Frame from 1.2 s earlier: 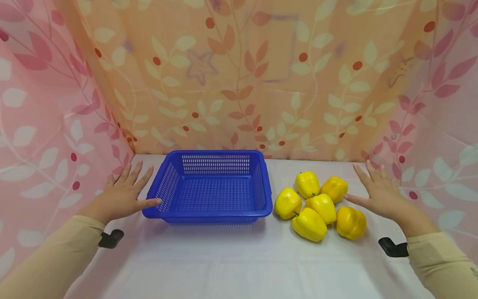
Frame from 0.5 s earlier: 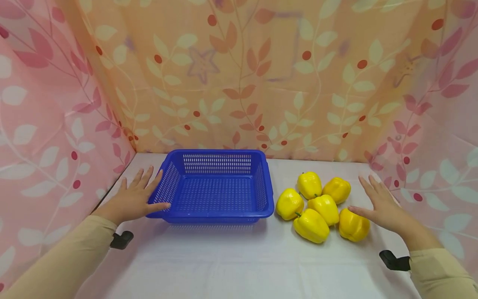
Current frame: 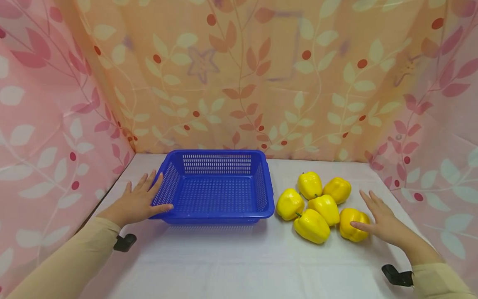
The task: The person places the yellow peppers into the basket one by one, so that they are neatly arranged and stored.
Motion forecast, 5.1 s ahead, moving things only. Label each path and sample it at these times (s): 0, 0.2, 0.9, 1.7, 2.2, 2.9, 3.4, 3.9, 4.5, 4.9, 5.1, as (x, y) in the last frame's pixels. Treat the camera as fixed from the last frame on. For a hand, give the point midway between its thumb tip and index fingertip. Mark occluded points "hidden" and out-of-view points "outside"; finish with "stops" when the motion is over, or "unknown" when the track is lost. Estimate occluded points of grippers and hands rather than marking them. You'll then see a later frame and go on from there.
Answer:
yellow bell pepper: (354, 225) (354, 225) (353, 223) (353, 223) (353, 223) (352, 221) (354, 221) (355, 204) (335, 184) (319, 174) (308, 170)
right hand: (357, 207) (355, 212) (353, 222) (352, 221) (355, 223) (355, 223) (359, 221) (358, 206) (339, 185) (322, 175) (310, 170)

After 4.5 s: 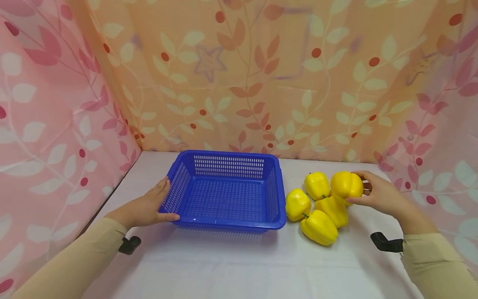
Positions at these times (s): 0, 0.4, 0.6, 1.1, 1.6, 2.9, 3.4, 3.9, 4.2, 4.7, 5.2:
yellow bell pepper: (347, 186) (330, 176) (319, 171) (291, 161) (264, 159) (213, 166) (209, 174) (209, 184) (208, 186) (211, 189) (206, 184)
right hand: (350, 188) (333, 177) (320, 171) (292, 161) (264, 159) (213, 168) (211, 175) (210, 185) (209, 188) (212, 187) (207, 185)

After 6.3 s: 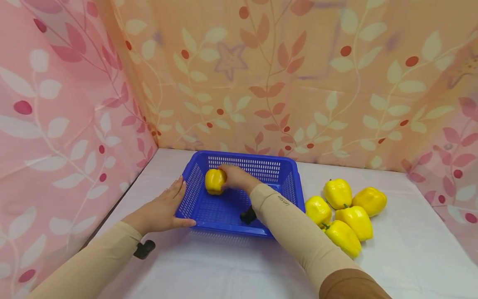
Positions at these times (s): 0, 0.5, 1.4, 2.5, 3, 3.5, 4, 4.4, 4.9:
right hand: (217, 178) (222, 170) (257, 161) (329, 188) (345, 200) (355, 203) (358, 208) (357, 212) (356, 214)

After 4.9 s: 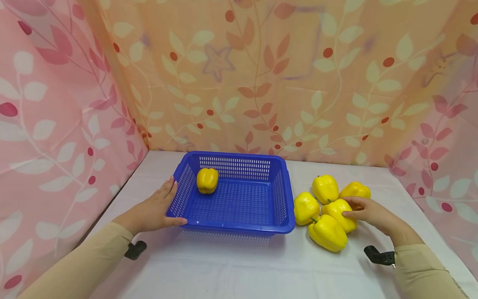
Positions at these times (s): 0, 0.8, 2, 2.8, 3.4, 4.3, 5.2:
yellow bell pepper: (341, 214) (339, 215) (342, 213) (343, 193) (330, 176) (288, 162) (251, 162)
right hand: (342, 208) (337, 208) (344, 207) (346, 186) (333, 169) (288, 156) (251, 157)

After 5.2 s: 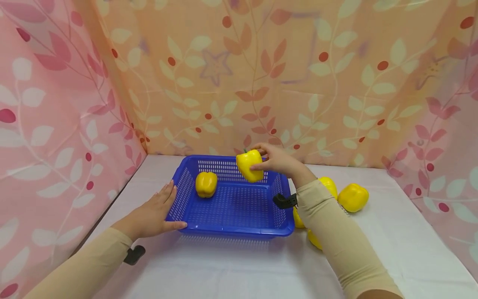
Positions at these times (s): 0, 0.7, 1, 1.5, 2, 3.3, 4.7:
yellow bell pepper: (250, 165) (239, 173) (235, 178) (233, 183) (232, 186) (229, 186) (227, 186)
right hand: (249, 160) (237, 167) (233, 171) (231, 178) stops

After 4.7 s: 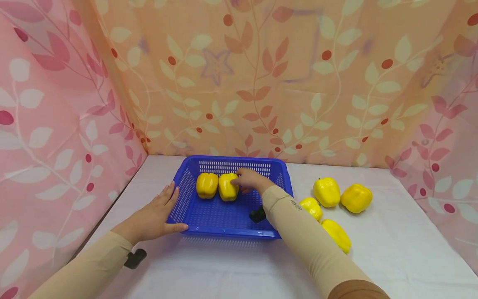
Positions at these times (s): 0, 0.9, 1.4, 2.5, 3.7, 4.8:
right hand: (231, 180) (233, 176) (239, 167) (267, 161) (329, 187) (327, 222)

